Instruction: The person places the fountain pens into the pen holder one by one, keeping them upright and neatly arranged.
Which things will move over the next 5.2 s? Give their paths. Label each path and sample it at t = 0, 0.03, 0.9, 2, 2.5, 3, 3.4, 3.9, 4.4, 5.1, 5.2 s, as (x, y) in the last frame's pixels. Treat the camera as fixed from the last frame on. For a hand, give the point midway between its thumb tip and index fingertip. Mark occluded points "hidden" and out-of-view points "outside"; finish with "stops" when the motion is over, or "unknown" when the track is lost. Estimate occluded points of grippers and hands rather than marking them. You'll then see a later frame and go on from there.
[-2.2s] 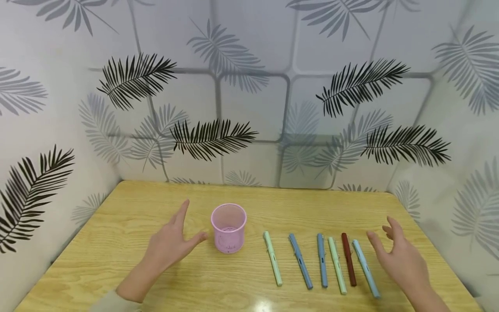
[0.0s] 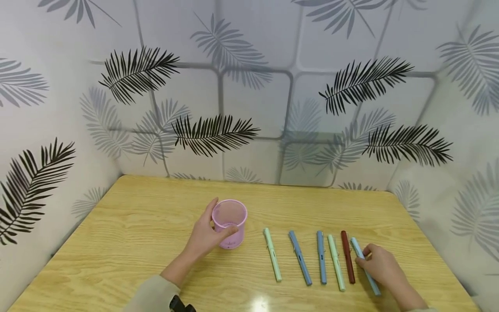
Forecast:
light blue fountain pen: (365, 266) (365, 266) (366, 255) (349, 235) (340, 228) (329, 218) (314, 212) (296, 206) (277, 201) (253, 200) (252, 202)
right hand: (352, 250) (352, 250) (355, 238) (340, 220) (333, 216) (324, 209) (309, 204) (293, 199) (276, 193) (254, 193) (253, 194)

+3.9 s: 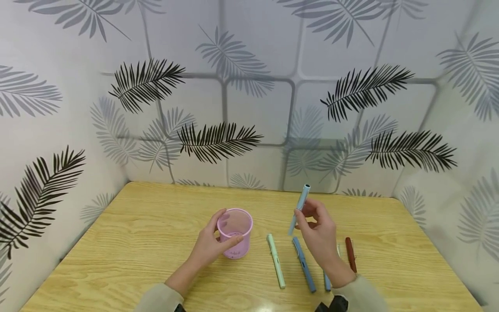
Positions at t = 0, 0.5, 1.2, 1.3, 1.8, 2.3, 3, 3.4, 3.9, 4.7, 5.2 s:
light blue fountain pen: (299, 211) (279, 205) (256, 205) (255, 206) (251, 218) (240, 229) stops
right hand: (295, 203) (278, 198) (257, 198) (256, 199) (253, 208) (256, 212) (265, 214) (272, 215) (285, 213) (304, 217) (314, 218)

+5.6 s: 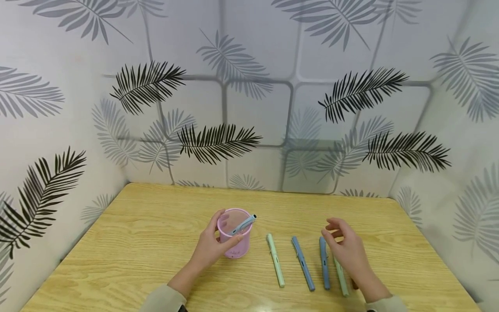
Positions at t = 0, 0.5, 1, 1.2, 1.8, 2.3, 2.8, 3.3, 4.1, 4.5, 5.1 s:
dark red fountain pen: (355, 285) (355, 285) (355, 285) (355, 285) (350, 262) (350, 262) (350, 261) (352, 253) (346, 244) (341, 239) (332, 232)
right hand: (319, 219) (331, 224) (339, 228) (341, 233) (344, 243) (343, 245) (342, 245) (342, 236) (338, 228) (333, 224) (326, 218)

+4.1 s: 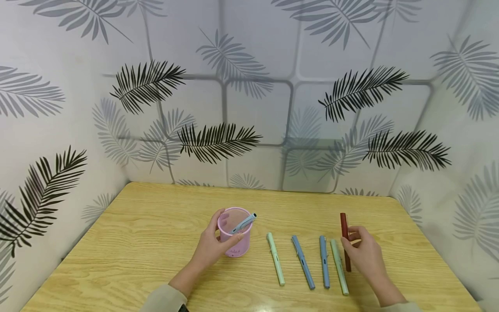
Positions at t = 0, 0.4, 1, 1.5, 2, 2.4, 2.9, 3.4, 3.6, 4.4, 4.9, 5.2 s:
dark red fountain pen: (345, 243) (340, 237) (332, 229) (320, 222) (307, 217) (294, 213) (278, 209) (261, 207) (258, 208) (248, 224) (243, 227) (242, 227)
right hand: (338, 227) (333, 223) (326, 217) (315, 212) (303, 207) (291, 205) (277, 202) (263, 201) (259, 202) (252, 215) (255, 219) (258, 220)

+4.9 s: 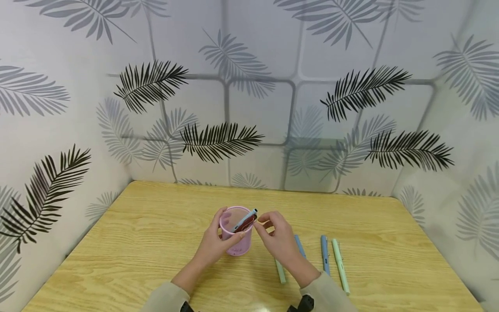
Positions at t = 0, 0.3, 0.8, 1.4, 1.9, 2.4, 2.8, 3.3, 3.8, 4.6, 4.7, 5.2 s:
pale green fountain pen: (341, 266) (341, 266) (341, 266) (341, 266) (341, 266) (341, 266) (341, 266) (341, 266) (341, 266) (330, 262) stops
right hand: (257, 218) (260, 219) (267, 223) (276, 225) (281, 228) (288, 229) (298, 230) (311, 229) (324, 234) (331, 245) stops

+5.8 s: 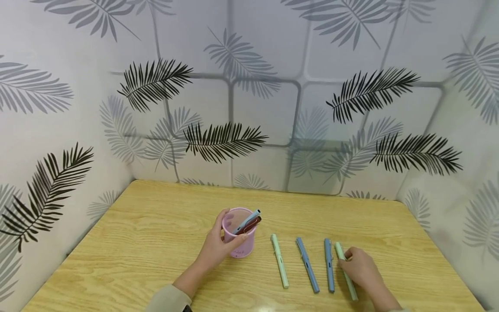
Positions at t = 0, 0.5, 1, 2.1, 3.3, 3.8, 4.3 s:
pale green fountain pen: (346, 271) (350, 271) (349, 262) (348, 249) (329, 245) hidden (321, 237)
right hand: (336, 252) (338, 248) (339, 239) (333, 227) (315, 219) (306, 216) (296, 213)

